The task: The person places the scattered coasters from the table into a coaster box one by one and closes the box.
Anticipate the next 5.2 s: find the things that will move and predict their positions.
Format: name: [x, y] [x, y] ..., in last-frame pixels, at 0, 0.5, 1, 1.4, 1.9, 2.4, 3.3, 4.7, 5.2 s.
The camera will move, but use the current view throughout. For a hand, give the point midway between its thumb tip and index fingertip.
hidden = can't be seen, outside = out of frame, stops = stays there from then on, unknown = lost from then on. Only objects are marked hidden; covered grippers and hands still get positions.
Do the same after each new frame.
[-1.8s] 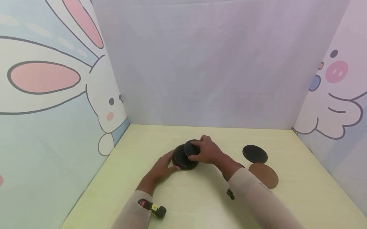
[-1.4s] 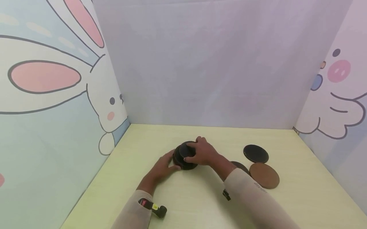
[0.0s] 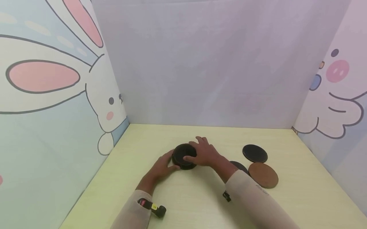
black round coaster: [238, 170] [238, 170] [238, 170] [238, 170] [238, 170] [234, 173] [234, 173] [226, 169] [220, 159]
right hand: [187, 152] [196, 154] [206, 164] [219, 173] [230, 177] [233, 179] [235, 180] [225, 173] [219, 163]

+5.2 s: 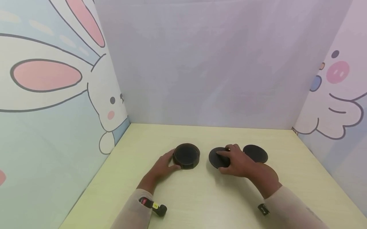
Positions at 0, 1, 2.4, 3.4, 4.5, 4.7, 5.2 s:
black round coaster: [221, 158] [208, 152] [186, 151] stops
right hand: [220, 163] [207, 156] [186, 154] [184, 152] [207, 142] [212, 142] [230, 145]

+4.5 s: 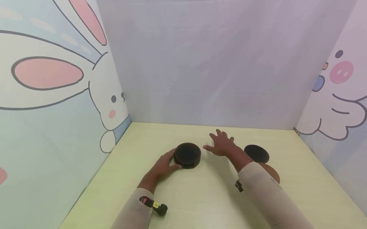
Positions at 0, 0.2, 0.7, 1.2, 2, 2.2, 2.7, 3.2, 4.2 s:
right hand: [208, 141] [214, 142] [231, 145] [246, 151] [254, 156] [254, 156] [254, 156] [255, 156] [253, 153]

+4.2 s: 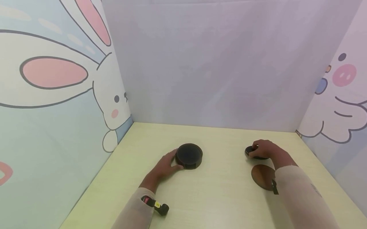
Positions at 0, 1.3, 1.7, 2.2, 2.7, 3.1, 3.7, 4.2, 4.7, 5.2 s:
black round coaster: [256, 152] [232, 142] [223, 142] [210, 144] [198, 148] [191, 150] [188, 152] stops
right hand: [255, 155] [231, 147] [221, 146] [209, 148] [197, 151] [190, 153] [186, 155] [186, 154] [188, 154] [192, 151]

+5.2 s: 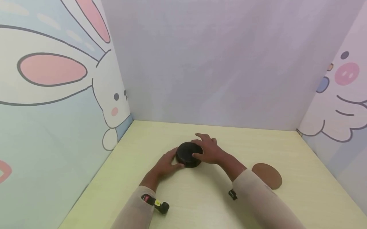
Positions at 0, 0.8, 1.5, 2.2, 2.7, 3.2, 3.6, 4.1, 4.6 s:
right hand: [192, 150] [209, 153] [236, 159] [263, 164] [261, 175] [262, 181] [261, 181] [260, 181] [256, 178]

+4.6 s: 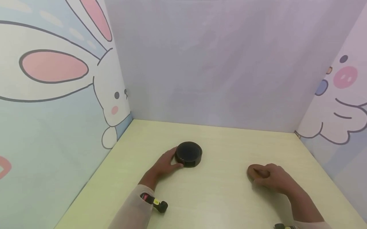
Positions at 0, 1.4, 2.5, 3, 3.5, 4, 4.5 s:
brown round coaster: [261, 174] [246, 160] [217, 146] [203, 145] [192, 148] [188, 150] [188, 151]
right hand: [255, 178] [242, 162] [213, 149] [198, 148] [188, 151] [184, 152] [183, 153]

